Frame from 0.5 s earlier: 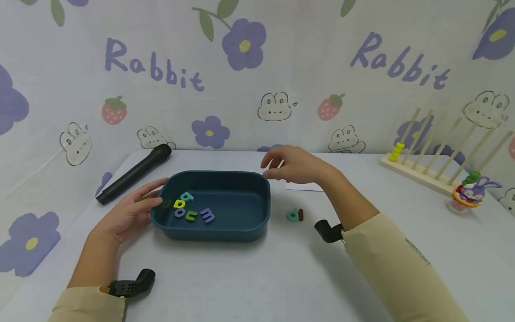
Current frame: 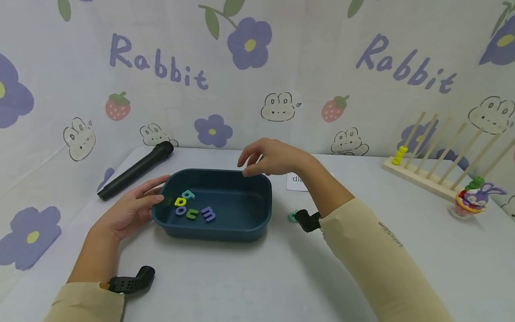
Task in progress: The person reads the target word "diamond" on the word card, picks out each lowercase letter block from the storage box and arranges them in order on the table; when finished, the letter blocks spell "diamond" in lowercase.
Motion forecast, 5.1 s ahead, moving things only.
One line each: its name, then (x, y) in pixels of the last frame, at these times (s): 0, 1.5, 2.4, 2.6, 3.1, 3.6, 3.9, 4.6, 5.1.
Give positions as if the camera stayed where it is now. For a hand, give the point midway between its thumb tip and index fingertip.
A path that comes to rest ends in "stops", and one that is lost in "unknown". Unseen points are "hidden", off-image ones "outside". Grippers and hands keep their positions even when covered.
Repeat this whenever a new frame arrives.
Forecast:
yellow letter a block: (180, 201) (180, 201) (180, 201) (180, 201) (187, 202) (192, 204) (192, 200) (193, 191) (198, 181)
teal letter d block: (188, 194) (188, 194) (188, 194) (189, 192) hidden hidden hidden (208, 196) (208, 196)
right hand: (249, 170) (207, 180) (193, 196) (192, 197) (197, 200) (202, 201) (201, 199) (199, 191) (203, 182)

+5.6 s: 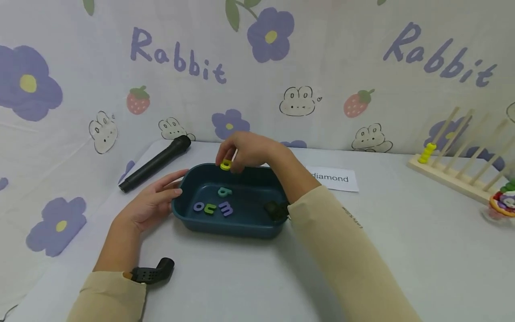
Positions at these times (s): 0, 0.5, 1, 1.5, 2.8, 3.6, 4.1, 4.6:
yellow letter a block: (226, 165) (236, 157) (251, 158) (272, 158) (323, 177) (340, 186) (341, 189) (338, 194)
right hand: (232, 168) (243, 160) (255, 163) (273, 163) (321, 180) (336, 189) (337, 191) (335, 196)

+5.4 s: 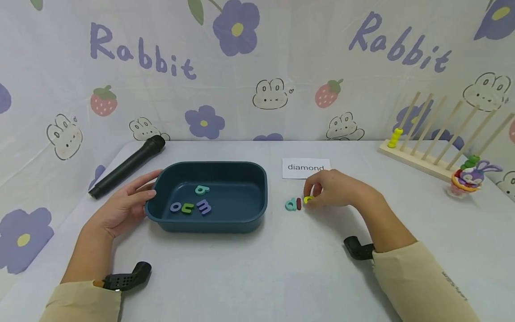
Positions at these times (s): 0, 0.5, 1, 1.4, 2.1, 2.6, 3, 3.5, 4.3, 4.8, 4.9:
right hand: (307, 200) (305, 202) (307, 202) (307, 202) (308, 195) (304, 183) (298, 178) (282, 169) (248, 157) (230, 161) (227, 162)

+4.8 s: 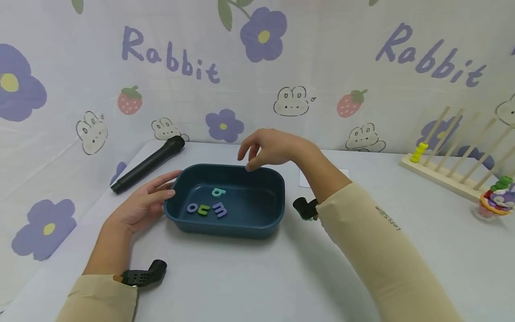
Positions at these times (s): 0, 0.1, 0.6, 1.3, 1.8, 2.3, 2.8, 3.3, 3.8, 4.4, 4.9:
purple letter m block: (220, 210) (220, 210) (220, 210) (220, 210) (220, 210) (220, 210) (219, 210) (218, 207) (214, 202) (216, 186) (223, 186)
right hand: (250, 166) (246, 166) (234, 169) (222, 183) (223, 196) (222, 205) (225, 206) (225, 204) (222, 201) (224, 185) (230, 186)

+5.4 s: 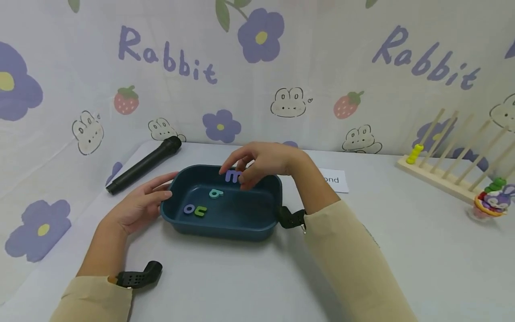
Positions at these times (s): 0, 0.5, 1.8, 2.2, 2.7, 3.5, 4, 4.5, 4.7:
purple letter m block: (233, 177) (255, 187) (300, 187) (313, 192) (334, 197) (337, 213) stops
right hand: (238, 176) (261, 183) (303, 186) (316, 190) (334, 198) (338, 210) stops

